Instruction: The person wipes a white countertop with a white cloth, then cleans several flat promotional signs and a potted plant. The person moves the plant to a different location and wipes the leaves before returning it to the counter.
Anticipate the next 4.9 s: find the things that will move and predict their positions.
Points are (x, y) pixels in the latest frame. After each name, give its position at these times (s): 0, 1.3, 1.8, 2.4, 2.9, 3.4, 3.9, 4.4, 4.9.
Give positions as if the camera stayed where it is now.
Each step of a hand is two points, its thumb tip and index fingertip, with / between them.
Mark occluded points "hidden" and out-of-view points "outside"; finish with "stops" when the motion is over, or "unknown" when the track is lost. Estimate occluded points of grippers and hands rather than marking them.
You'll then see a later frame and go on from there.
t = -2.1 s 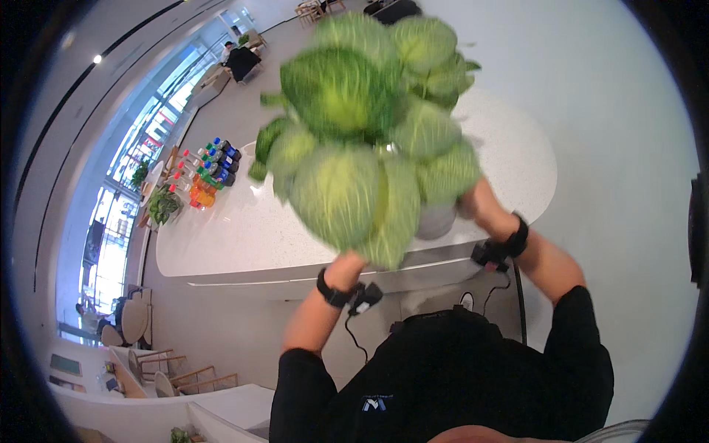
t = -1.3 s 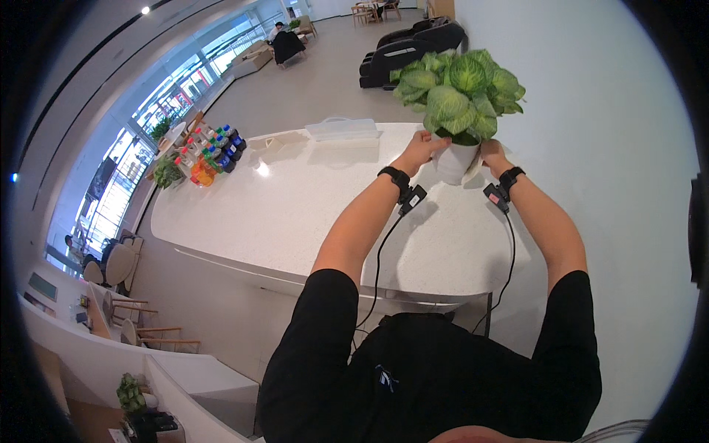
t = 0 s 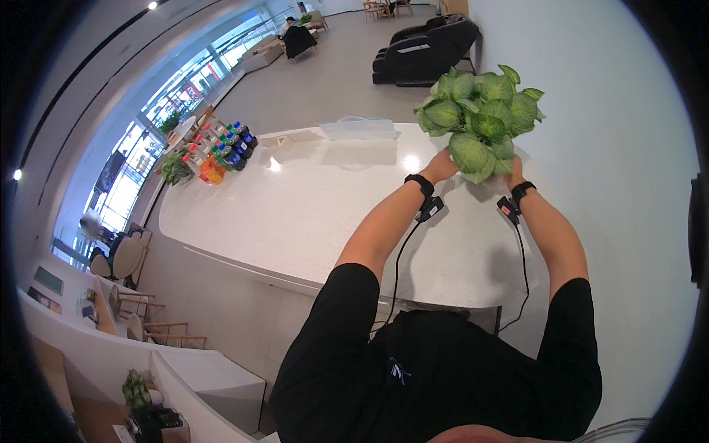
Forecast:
blue Wi-Fi sign with white back: (359, 130) (372, 135) (354, 204) (356, 230) (345, 239) (296, 314) (275, 319) (274, 318) (273, 297)
stained white cloth: hidden (529, 301) (494, 282) (472, 290) (445, 308) (375, 257) (354, 254) (333, 250) (300, 288)
left hand: (469, 164)/(465, 147) (366, 128)/(359, 133) (342, 194)/(339, 172) (323, 246)/(317, 237) (329, 253)/(330, 247) (285, 297)/(303, 292) (274, 303)/(291, 296) (276, 304)/(293, 295) (271, 303)/(287, 294)
right hand: (498, 152)/(493, 152) (554, 301)/(545, 290) (519, 271)/(506, 269) (492, 273)/(477, 274) (467, 291)/(454, 290) (381, 284)/(377, 258) (353, 268)/(337, 242) (334, 276)/(317, 251) (308, 316)/(284, 295)

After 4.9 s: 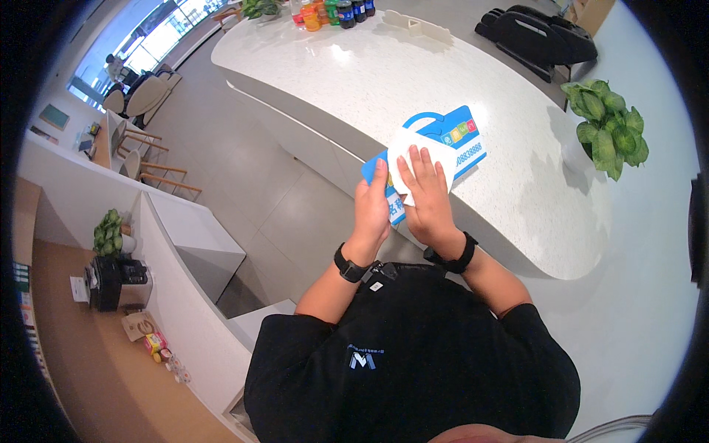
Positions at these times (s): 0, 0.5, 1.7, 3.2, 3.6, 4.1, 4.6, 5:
blue Wi-Fi sign with white back: (439, 150) (421, 153) (410, 190) (430, 172) (440, 178) (425, 177) (411, 174) (407, 171)
stained white cloth: (421, 161) (405, 194) (444, 153) (389, 190) (405, 186) (524, 158) (466, 154) (445, 162)
left hand: (378, 161)/(397, 160) (362, 161)/(386, 161) (346, 181)/(383, 178) (342, 180)/(378, 171) (355, 172)/(391, 172) (352, 169)/(385, 169) (343, 170)/(376, 167) (340, 171)/(373, 166)
right hand: (408, 195)/(400, 159) (394, 228)/(380, 200) (426, 173)/(426, 145) (386, 226)/(367, 199) (413, 215)/(401, 189) (529, 168)/(515, 156) (455, 179)/(456, 155) (430, 190)/(430, 163)

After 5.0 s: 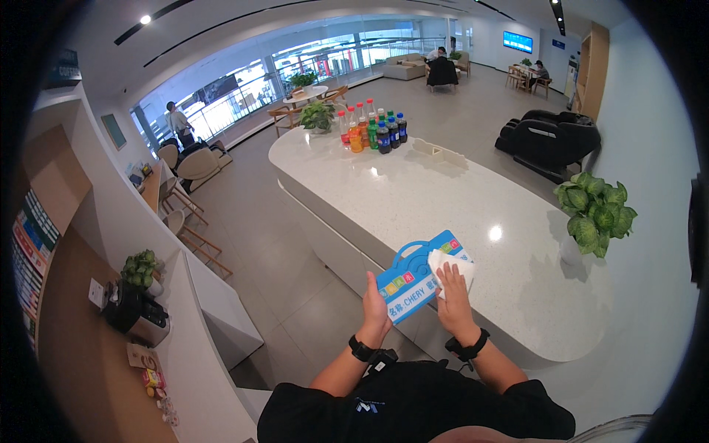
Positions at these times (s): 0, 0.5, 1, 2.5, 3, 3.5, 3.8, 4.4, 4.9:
blue Wi-Fi sign with white back: (421, 278) (417, 261) (417, 274) (443, 275) (432, 274) (431, 278) (422, 300) (448, 309) (485, 279)
stained white cloth: (451, 270) (410, 296) (440, 300) (417, 270) (394, 290) (404, 289) (471, 273) (512, 273) (554, 273)
left hand: (369, 274)/(394, 273) (362, 271)/(389, 268) (364, 269)/(392, 269) (370, 277)/(400, 285) (349, 280)/(383, 272) (377, 277)/(393, 278) (394, 284)/(402, 287) (369, 270)/(398, 269) (358, 275)/(378, 271)
right hand: (438, 292)/(439, 271) (408, 321)/(396, 299) (460, 298)/(449, 302) (407, 296)/(402, 267) (392, 319)/(376, 294) (402, 310)/(391, 289) (489, 275)/(480, 274) (510, 282)/(510, 272) (547, 282)/(548, 272)

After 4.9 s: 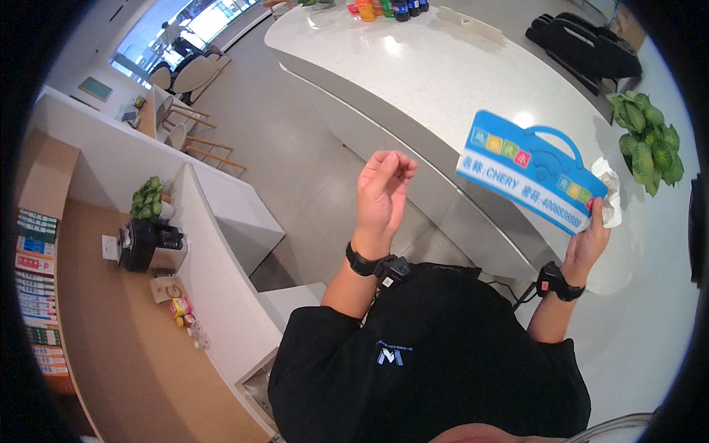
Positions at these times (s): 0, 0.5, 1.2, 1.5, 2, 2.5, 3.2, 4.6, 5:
blue Wi-Fi sign with white back: (530, 174) (462, 153) (413, 153) (409, 158) (434, 156) (449, 166) (463, 185) (444, 171) (423, 160)
stained white cloth: (607, 192) (501, 221) (415, 242) (494, 184) (510, 178) (519, 183) (486, 152) (450, 225) (530, 185)
left hand: (373, 157)/(400, 152) (445, 156)/(458, 150) (371, 154)/(414, 138) (377, 148)/(406, 131) (411, 140)/(434, 141) (424, 144)/(452, 147) (460, 173)/(463, 160) (437, 162)/(433, 148) (408, 153)/(420, 150)
right hand: (600, 199)/(601, 187) (484, 219)/(493, 196) (428, 245)/(419, 211) (496, 202)/(477, 192) (526, 166)/(508, 164) (535, 180)/(521, 169) (503, 169)/(478, 140) (457, 251)/(436, 229) (547, 182)/(529, 177)

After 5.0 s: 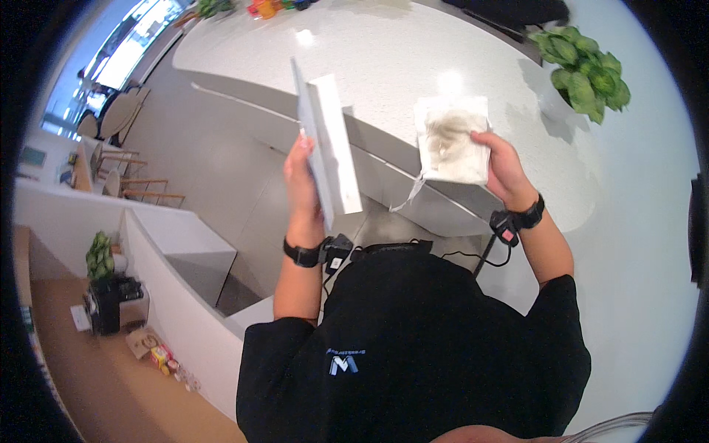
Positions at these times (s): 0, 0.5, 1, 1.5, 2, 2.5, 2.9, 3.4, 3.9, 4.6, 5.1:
blue Wi-Fi sign with white back: (326, 144) (342, 145) (343, 144) (341, 146) (340, 147) (340, 147) (341, 146) (348, 143) (355, 145) (354, 141) (375, 148)
stained white cloth: (453, 141) (502, 139) (502, 139) (502, 139) (503, 135) (501, 140) (505, 146) (499, 159) (495, 167) (494, 163) (462, 85)
left hand: (305, 141)/(322, 133) (322, 137)/(332, 135) (320, 137)/(334, 137) (316, 141)/(328, 136) unknown
right hand: (471, 133)/(451, 132) (516, 141)/(524, 127) (482, 169)/(481, 166) (502, 143)/(502, 142) (486, 150)/(488, 149) (497, 149)/(497, 139) (468, 194)/(483, 150) (477, 195)/(485, 161) (476, 197)/(481, 170) (482, 182)/(480, 162) (451, 105)/(451, 82)

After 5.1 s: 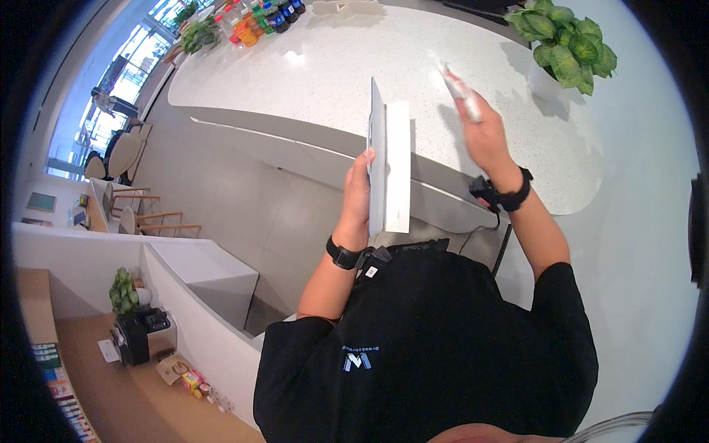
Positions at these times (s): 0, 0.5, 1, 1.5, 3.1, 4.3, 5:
blue Wi-Fi sign with white back: (388, 161) (390, 175) (374, 152) (355, 154) (368, 154) (347, 159) (345, 163)
stained white cloth: (459, 91) (412, 131) (406, 182) (423, 215) (406, 192) (348, 167) (391, 128)
left hand: (366, 150)/(389, 156) (377, 157)/(385, 145) (356, 149)/(374, 141) (339, 150)/(350, 138) (345, 153)/(368, 147) (315, 165)/(330, 156) (310, 158)/(340, 137)
right hand: (452, 110)/(448, 88) (423, 161)/(394, 139) (416, 210)/(387, 193) (437, 221)/(422, 213) (413, 228)/(384, 206) (350, 196)/(341, 173) (402, 106)/(395, 124)

